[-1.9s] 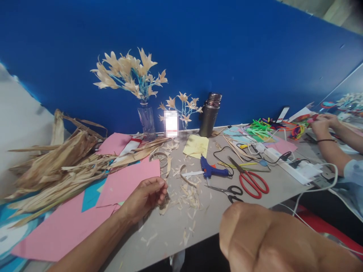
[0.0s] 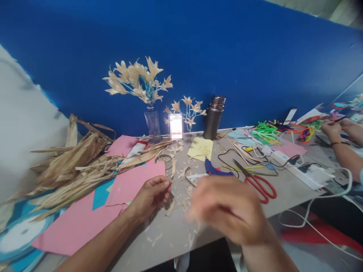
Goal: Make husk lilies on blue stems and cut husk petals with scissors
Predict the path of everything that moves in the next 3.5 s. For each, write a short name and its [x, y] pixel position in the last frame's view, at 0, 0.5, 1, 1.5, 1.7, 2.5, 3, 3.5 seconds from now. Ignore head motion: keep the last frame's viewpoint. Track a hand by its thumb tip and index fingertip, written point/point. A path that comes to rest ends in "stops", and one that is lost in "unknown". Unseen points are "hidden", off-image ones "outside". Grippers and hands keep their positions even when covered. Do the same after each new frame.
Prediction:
small thin husk strip: [171, 182] [164, 180] [163, 181] [169, 172] [171, 171] [176, 171] [175, 174] [177, 169]
left hand: [171, 182]/[169, 185] [164, 179]/[163, 178] [162, 176]/[162, 181] [148, 165]/[149, 170] [153, 167]/[153, 172] [166, 174]/[172, 183] [170, 181]/[172, 188] [173, 182]/[170, 192]

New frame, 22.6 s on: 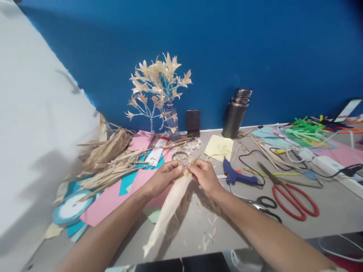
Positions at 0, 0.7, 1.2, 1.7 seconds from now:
right hand: [188, 164]/[191, 173] [180, 172]/[186, 179] [182, 174]/[186, 182] [179, 176]/[182, 182]

